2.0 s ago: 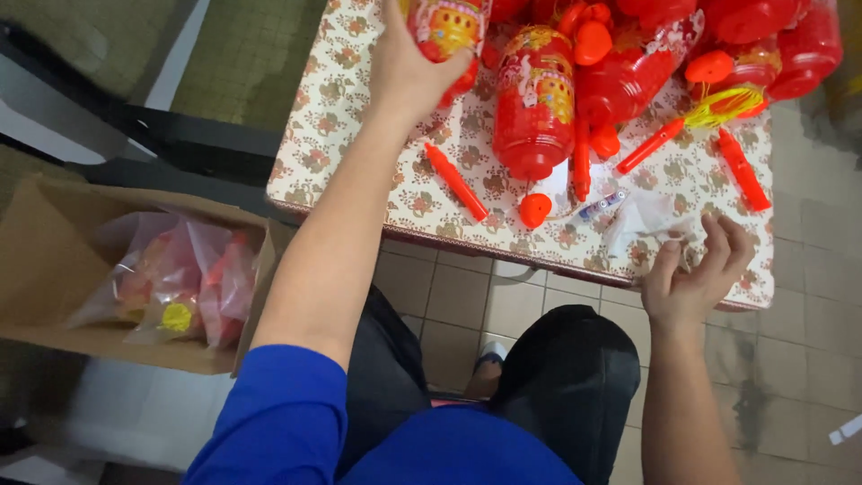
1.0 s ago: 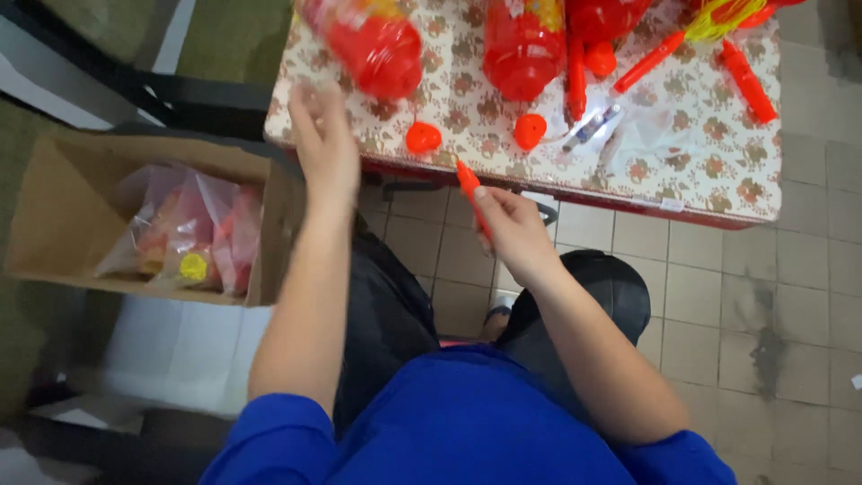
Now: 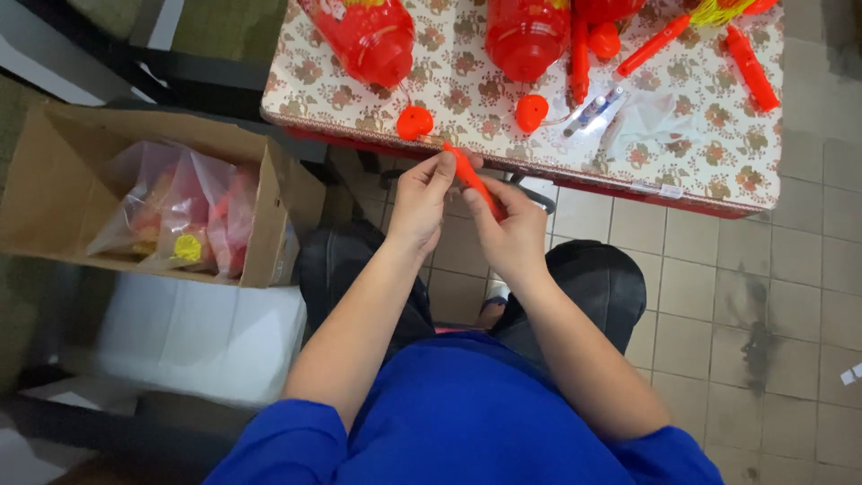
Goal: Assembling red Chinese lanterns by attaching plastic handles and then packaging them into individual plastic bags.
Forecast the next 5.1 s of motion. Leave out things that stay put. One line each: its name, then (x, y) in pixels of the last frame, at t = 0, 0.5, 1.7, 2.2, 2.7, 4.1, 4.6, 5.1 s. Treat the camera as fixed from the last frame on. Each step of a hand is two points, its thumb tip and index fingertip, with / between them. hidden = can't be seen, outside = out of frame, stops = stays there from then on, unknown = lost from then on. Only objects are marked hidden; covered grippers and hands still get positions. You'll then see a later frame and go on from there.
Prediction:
red tubular lantern handle: (475, 185) (478, 193) (489, 186) (479, 177) (495, 188) (491, 189) (474, 220) (442, 232)
small red handle cap: (450, 150) (453, 146) (456, 151) (460, 147) (455, 141) (442, 165) (443, 173) (443, 173)
left hand: (455, 149)/(470, 147) (454, 147)/(471, 149) (467, 148)/(473, 148) (472, 146)/(477, 150) (471, 136)/(472, 151) (449, 169)/(431, 152) (459, 214)/(465, 196) (446, 238)/(449, 211)
right hand: (464, 190)/(471, 178) (494, 183)/(474, 228) (482, 193)/(483, 190) (480, 191)/(472, 196) (490, 193)/(490, 188) (495, 204)/(489, 188) (564, 157)/(565, 169) (575, 129)/(576, 124)

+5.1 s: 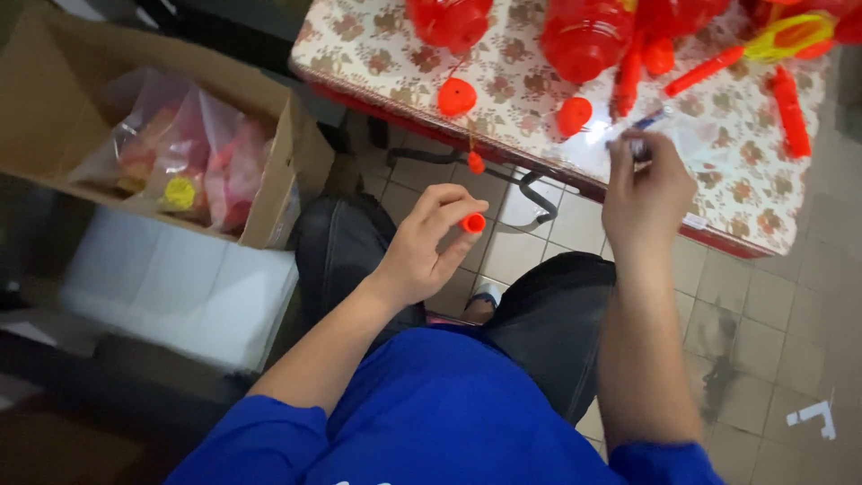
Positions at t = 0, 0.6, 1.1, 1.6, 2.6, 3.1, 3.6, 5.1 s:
red tubular lantern handle: (471, 225) (482, 244) (464, 246) (465, 240) (481, 237) (488, 207) (483, 207) (498, 194)
blue and silver battery: (625, 144) (505, 243) hidden hidden hidden hidden hidden hidden
blue and silver battery: (646, 123) (646, 123) (640, 126) (494, 233) (481, 227) (482, 187) hidden hidden
left hand: (476, 232)/(486, 204) (490, 257)/(502, 230) (468, 256)/(486, 230) (477, 248)/(493, 224) (488, 248)/(487, 225) (475, 165)/(459, 148) (478, 180)/(480, 170) (493, 164)/(489, 154)
right hand: (624, 142)/(626, 136) (491, 261)/(511, 205) (654, 110)/(655, 107) (495, 233)/(494, 224) (468, 264)/(461, 245) (487, 219)/(480, 206) (480, 226)/(477, 212) (501, 212)/(504, 193)

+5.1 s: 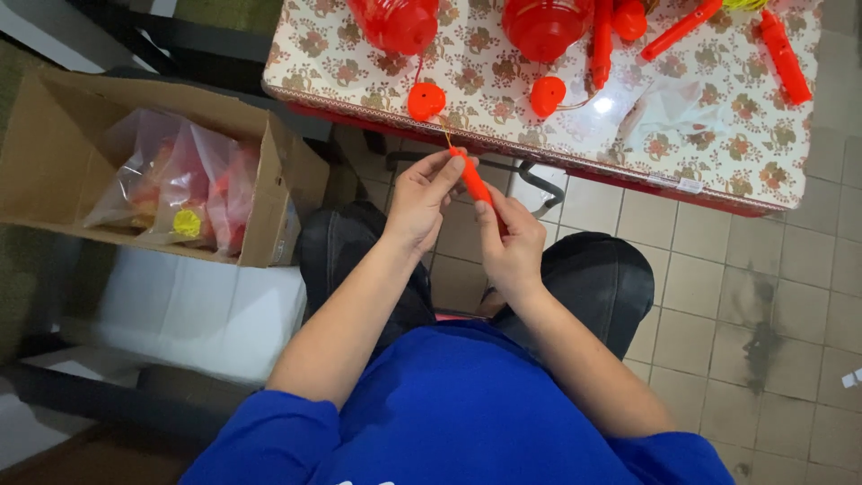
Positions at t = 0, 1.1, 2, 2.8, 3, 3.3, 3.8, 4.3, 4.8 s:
red tubular lantern handle: (477, 186) (478, 198) (469, 186) (470, 204) (470, 204) (467, 188) (467, 189) (471, 201) (473, 203)
right hand: (482, 203)/(483, 185) (471, 208)/(475, 194) (480, 198)/(472, 213) (489, 193)/(459, 212) (484, 193)/(460, 211) (476, 202)/(464, 223) (471, 202)/(464, 202) (463, 211)/(465, 204) (455, 210)/(468, 196)

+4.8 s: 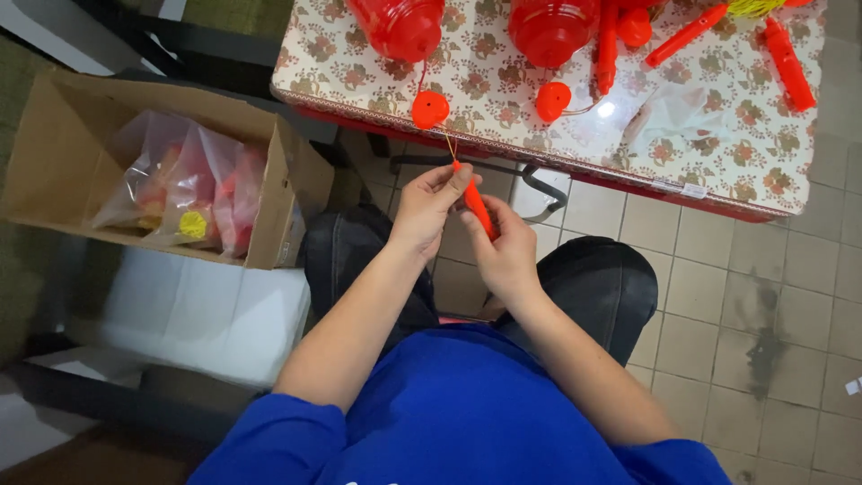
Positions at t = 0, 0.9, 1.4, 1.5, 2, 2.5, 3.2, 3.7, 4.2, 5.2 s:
red printed plastic lantern: (396, 26) (396, 26) (393, 34) (396, 40) (403, 85) (376, 97) (339, 173) stops
red tubular lantern handle: (477, 206) (476, 216) (479, 237) (481, 248) (494, 305) (486, 295) (477, 303) stops
small red handle cap: (457, 167) (468, 178) (463, 199) (462, 210) (475, 294) (468, 264) (460, 274) stops
round red plastic lantern ornament: (430, 109) (438, 113) (439, 138) (438, 149) (444, 230) (432, 207) (407, 243) stops
left hand: (469, 167)/(470, 165) (463, 163)/(474, 161) (402, 128)/(439, 137) (388, 126)/(431, 136) (354, 119)/(421, 117) (329, 118)/(396, 84) (308, 202)/(364, 171) (304, 205)/(364, 173) (304, 202)/(360, 171) (300, 202)/(358, 169)
right hand: (460, 213)/(472, 199) (481, 207)/(461, 201) (483, 222)/(461, 230) (488, 231)/(464, 241) (496, 297)/(488, 321) (487, 284)/(466, 288) (473, 293)/(458, 305) stops

